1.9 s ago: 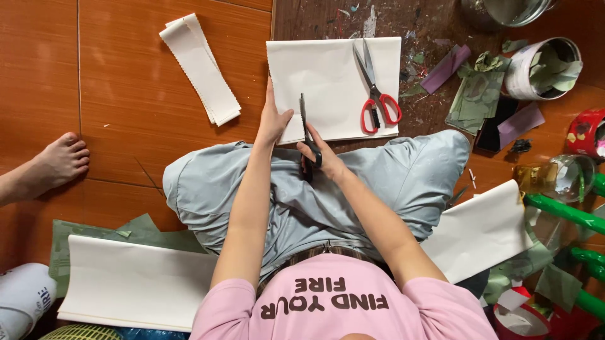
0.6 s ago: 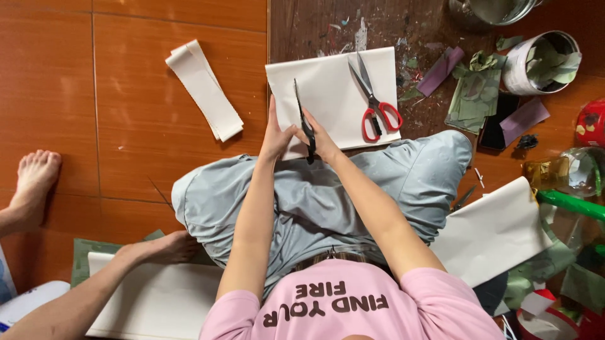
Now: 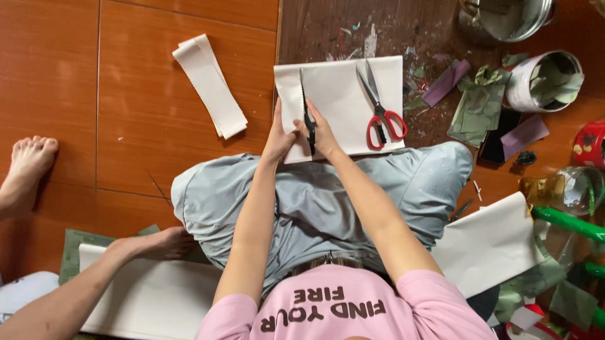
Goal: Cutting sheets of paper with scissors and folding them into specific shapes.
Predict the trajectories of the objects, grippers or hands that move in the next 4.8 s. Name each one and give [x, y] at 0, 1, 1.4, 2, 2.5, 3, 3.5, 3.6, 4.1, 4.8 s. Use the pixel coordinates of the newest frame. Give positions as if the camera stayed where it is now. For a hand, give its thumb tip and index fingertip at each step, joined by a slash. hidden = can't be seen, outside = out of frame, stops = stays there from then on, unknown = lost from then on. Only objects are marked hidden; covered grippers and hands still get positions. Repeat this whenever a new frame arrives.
black-handled pinking shears: [307, 115] [304, 104] [333, 135] [338, 128] [335, 130] [337, 132] [344, 118] [348, 117] [330, 184] [320, 173]
folded stack of white paper sheets: [340, 107] [341, 109] [353, 122] [353, 122] [349, 121] [336, 106] [324, 104] [325, 104] [324, 99] [324, 98]
white zigzag-edged paper strip: [291, 113] [289, 113] [230, 98] [211, 97] hidden hidden hidden hidden hidden hidden
left hand: [295, 133]/[281, 97] [298, 129]/[278, 98] [237, 116]/[207, 84] [309, 146]/[304, 142] [320, 149]/[309, 143] [306, 141]/[297, 125] [301, 141]/[292, 126] [301, 141]/[293, 126] [304, 140]/[292, 122] [304, 141]/[285, 117]
right hand: [295, 121]/[305, 98] [292, 112]/[306, 86] [323, 149]/[332, 118] [326, 143]/[341, 116] [324, 142]/[339, 116] [326, 144]/[338, 117] [331, 120]/[347, 102] [335, 120]/[352, 101] [335, 189]/[331, 172] [310, 182]/[315, 155]

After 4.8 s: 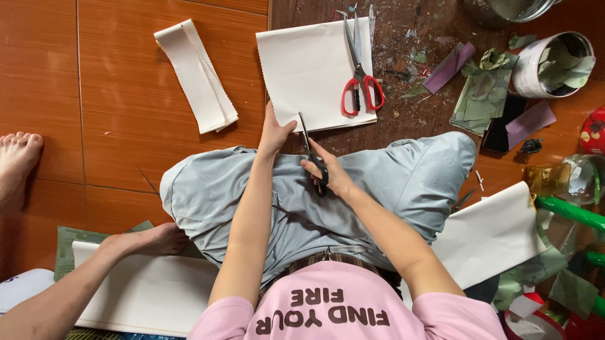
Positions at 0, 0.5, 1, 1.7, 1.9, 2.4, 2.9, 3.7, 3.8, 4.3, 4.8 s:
black-handled pinking shears: [311, 154] [307, 140] [302, 133] [299, 125] [299, 122] [294, 111] [292, 99] [289, 86] [290, 94] [329, 128] [329, 123]
folded stack of white paper sheets: [315, 75] [313, 78] [314, 90] [317, 95] [316, 96] [315, 97] [318, 97] [326, 92] [325, 96] stops
white zigzag-edged paper strip: hidden hidden hidden hidden hidden hidden [276, 100] [273, 94] [260, 91] [190, 89] hidden
left hand: [295, 121]/[275, 96] [296, 124]/[277, 99] [286, 115]/[263, 84] [287, 120]/[266, 88] [286, 121]/[266, 89] [286, 120]/[266, 87] [281, 124]/[265, 87] [279, 115]/[260, 83] [271, 109]/[246, 79] [247, 105]/[232, 95] [310, 128]/[305, 126]
right hand: [301, 164]/[306, 136] [295, 150]/[301, 127] [293, 145]/[297, 122] [288, 130]/[294, 106] [291, 128]/[294, 104] [282, 120]/[291, 95] [281, 109]/[291, 83] [279, 96]/[288, 69] [282, 98]/[287, 72] [316, 136]/[329, 107] [314, 139]/[336, 115]

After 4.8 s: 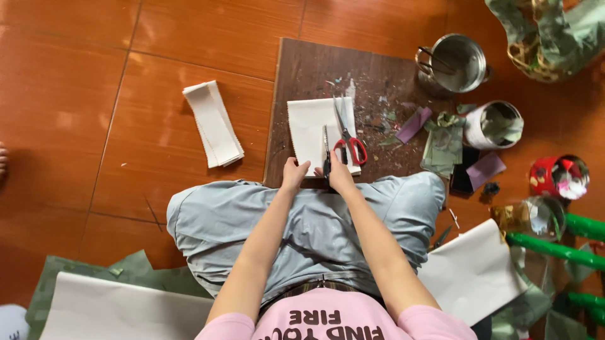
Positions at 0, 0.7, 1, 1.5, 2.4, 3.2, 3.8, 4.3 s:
black-handled pinking shears: [327, 156] [337, 143] [338, 143] [337, 150] [312, 182] [309, 179] [306, 173] [304, 173]
folded stack of white paper sheets: [321, 136] [310, 131] [311, 132] [311, 128] [306, 122] [306, 126] [307, 127] [305, 133]
left hand: [310, 161]/[305, 160] [302, 162]/[301, 155] [301, 162]/[300, 155] [297, 161]/[292, 150] [297, 156]/[289, 143] [298, 160]/[291, 147] [291, 154]/[275, 129] [290, 152]/[274, 129]
right hand: [315, 169]/[333, 150] [323, 150]/[341, 137] [324, 149]/[344, 135] [329, 154]/[339, 139] [309, 185]/[311, 174] [302, 185]/[305, 169] [299, 182]/[301, 163] [294, 181]/[302, 159]

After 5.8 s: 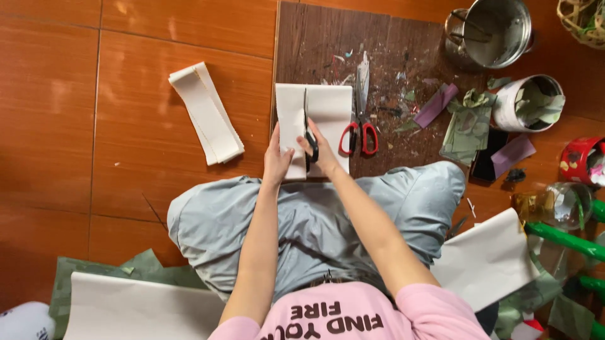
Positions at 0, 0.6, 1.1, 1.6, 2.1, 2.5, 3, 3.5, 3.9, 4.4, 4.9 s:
black-handled pinking shears: [308, 132] [307, 127] [307, 121] [331, 150] [331, 153] [330, 155] [330, 154] [315, 181] [302, 166] [303, 166] [299, 161]
folded stack of white paper sheets: [315, 129] [319, 136] [325, 129] [325, 138] [325, 138] [324, 141] [316, 133] [267, 100] [283, 107] [293, 115] [294, 120]
white zigzag-edged paper strip: [290, 129] [290, 135] [289, 126] [210, 116] [210, 120] hidden hidden hidden hidden hidden hidden
left hand: [293, 154]/[279, 124] [293, 154]/[281, 125] [292, 147]/[278, 120] [216, 134]/[190, 115] [280, 143]/[280, 139] [309, 163]/[300, 160] [304, 162]/[297, 154] [277, 133]/[268, 127] [287, 140]/[277, 131] [291, 149]/[285, 138] [292, 152]/[273, 128]
right hand: [296, 140]/[303, 121] [293, 133]/[308, 111] [295, 130]/[310, 106] [319, 162]/[331, 133] [319, 160]/[326, 156] [317, 162]/[327, 159] [318, 161]/[325, 161] [313, 185]/[315, 161] [295, 180]/[304, 156] [294, 176]/[296, 158] [291, 167]/[299, 152]

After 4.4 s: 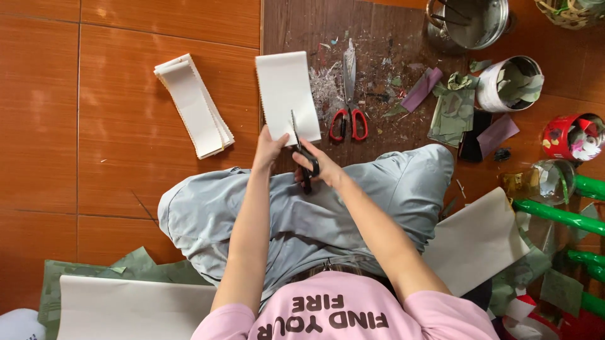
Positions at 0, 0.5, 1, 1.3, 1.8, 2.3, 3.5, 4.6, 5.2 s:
black-handled pinking shears: [301, 148] [296, 144] [296, 147] [301, 144] [300, 139] [301, 132] [304, 106] [395, 122] [395, 122]
folded stack of white paper sheets: [287, 97] [289, 102] [286, 105] [294, 113] [296, 122] [295, 121] [303, 124] [318, 134] [322, 137]
bundle of white paper strips: [194, 107] [194, 107] [194, 107] [194, 107] [194, 107] [194, 107] [194, 107] [194, 107] [220, 122]
left hand: [287, 134]/[281, 123] [288, 135]/[268, 112] [286, 134]/[264, 114] [286, 137]/[270, 111] [286, 141]/[270, 116] [288, 141]/[272, 114] [292, 145]/[281, 115] [223, 129]/[195, 131] [235, 136]/[215, 133]
right hand: [293, 157]/[293, 141] [289, 150]/[295, 135] [285, 154]/[289, 135] [293, 152]/[297, 133] [296, 150]/[299, 131] [289, 138]/[295, 118] [289, 112]/[299, 93] [355, 132]/[362, 133] [314, 154]/[336, 140]

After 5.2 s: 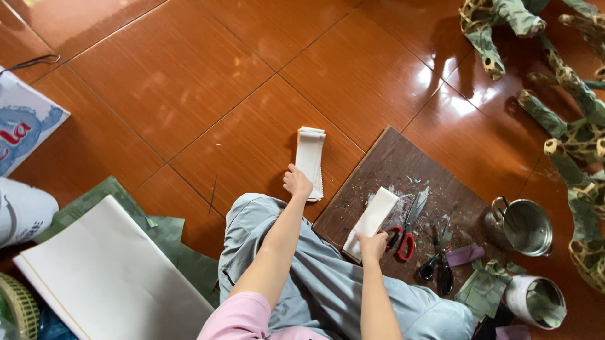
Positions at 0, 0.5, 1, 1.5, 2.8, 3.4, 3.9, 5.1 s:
bundle of white paper strips: [309, 163] [313, 163] [328, 176] [369, 200] [434, 339] stops
woven bamboo figure covered in green paper: [588, 222] [588, 222] [588, 222] [588, 222] [588, 222] [588, 222] [588, 222] outside
left hand: [304, 180]/[291, 168] [318, 180]/[309, 169] [336, 187]/[334, 175] [394, 233]/[400, 199] outside [373, 274]/[377, 268] [357, 236]/[359, 234] [371, 220]/[367, 219]
right hand: [356, 233]/[379, 233] [366, 215]/[369, 202] [338, 201]/[343, 191] [395, 218]/[397, 203] [454, 288]/[479, 294] unknown

